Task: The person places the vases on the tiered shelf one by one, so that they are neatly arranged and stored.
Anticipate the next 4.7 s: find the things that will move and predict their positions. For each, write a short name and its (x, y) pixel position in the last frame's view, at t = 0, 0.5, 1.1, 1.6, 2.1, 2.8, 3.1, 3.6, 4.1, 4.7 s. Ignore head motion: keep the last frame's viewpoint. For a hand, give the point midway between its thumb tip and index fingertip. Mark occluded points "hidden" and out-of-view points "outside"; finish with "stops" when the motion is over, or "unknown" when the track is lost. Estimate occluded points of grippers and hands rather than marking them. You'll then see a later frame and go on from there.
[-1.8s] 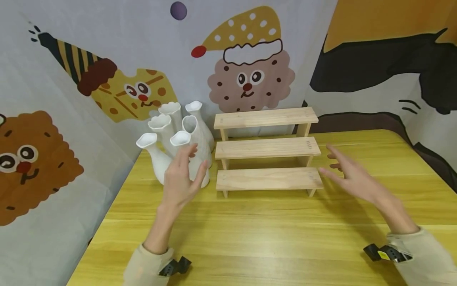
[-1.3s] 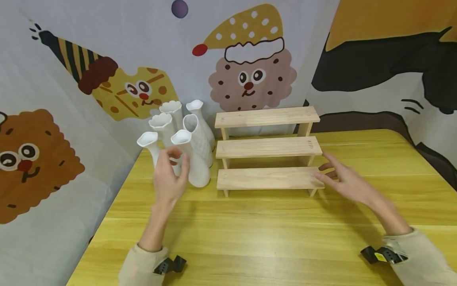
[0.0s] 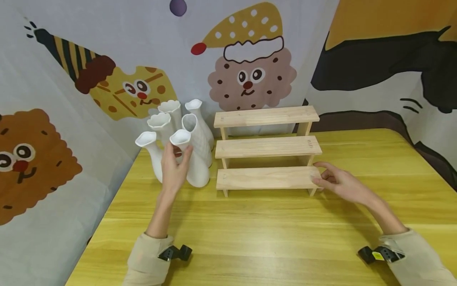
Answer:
white bulbous vase: (193, 163) (195, 162) (191, 162) (202, 157) (222, 156) (245, 155) (259, 155) (279, 157) (293, 156) (304, 154)
left hand: (187, 145) (189, 145) (184, 140) (195, 136) (217, 133) (245, 130) (261, 130) (284, 132) (300, 132) (311, 131)

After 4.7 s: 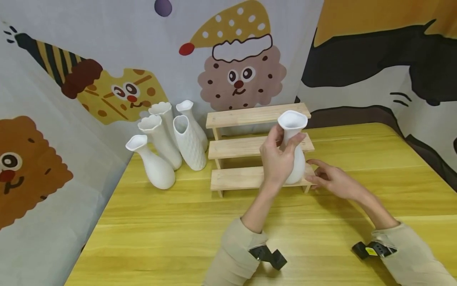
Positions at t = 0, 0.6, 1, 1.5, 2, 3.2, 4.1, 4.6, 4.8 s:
left hand: (301, 129) (309, 130) (308, 131) (301, 128) (287, 130) (227, 130) (176, 139) (147, 141) (138, 141)

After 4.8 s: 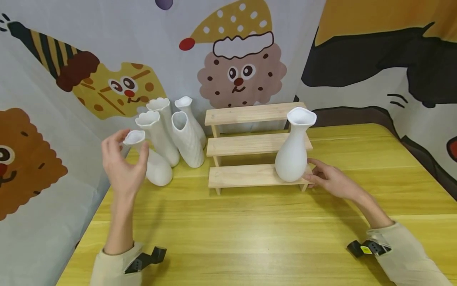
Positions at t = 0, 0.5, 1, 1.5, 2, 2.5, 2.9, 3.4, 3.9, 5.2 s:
white bulbous vase: (153, 162) (153, 162) (153, 162) (152, 163) (151, 162) (159, 162) (174, 161) (193, 158) (211, 155) (236, 154)
left hand: (136, 137) (132, 139) (138, 144) (145, 145) (139, 138) (147, 137) (164, 135) (187, 133) (208, 130) (238, 129)

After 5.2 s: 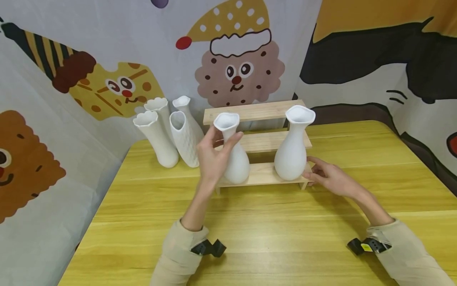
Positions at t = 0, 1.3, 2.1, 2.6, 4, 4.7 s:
left hand: (237, 128) (236, 130) (216, 120) (176, 113) (178, 133) (185, 131)

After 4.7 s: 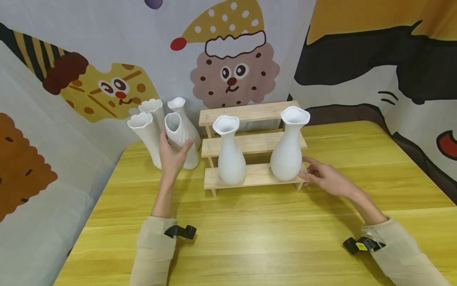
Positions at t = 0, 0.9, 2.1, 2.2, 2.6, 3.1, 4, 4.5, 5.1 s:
tall white textured vase: (182, 141) (184, 137) (175, 95) (176, 86) (182, 55) (233, 35) (286, 54) (286, 73) (283, 86)
left hand: (181, 133) (182, 130) (169, 84) (171, 77) (179, 49) (226, 25) (284, 38) (284, 56) (283, 71)

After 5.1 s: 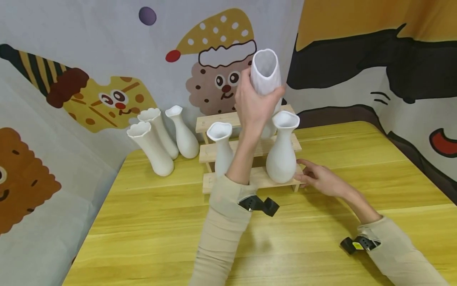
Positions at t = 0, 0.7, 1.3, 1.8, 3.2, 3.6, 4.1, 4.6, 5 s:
tall white textured vase: (268, 92) (269, 103) (270, 108) (270, 110) (268, 113) stops
left hand: (271, 77) (274, 89) (276, 93) (275, 96) (266, 57) (249, 59) (213, 74) (179, 91) (163, 108)

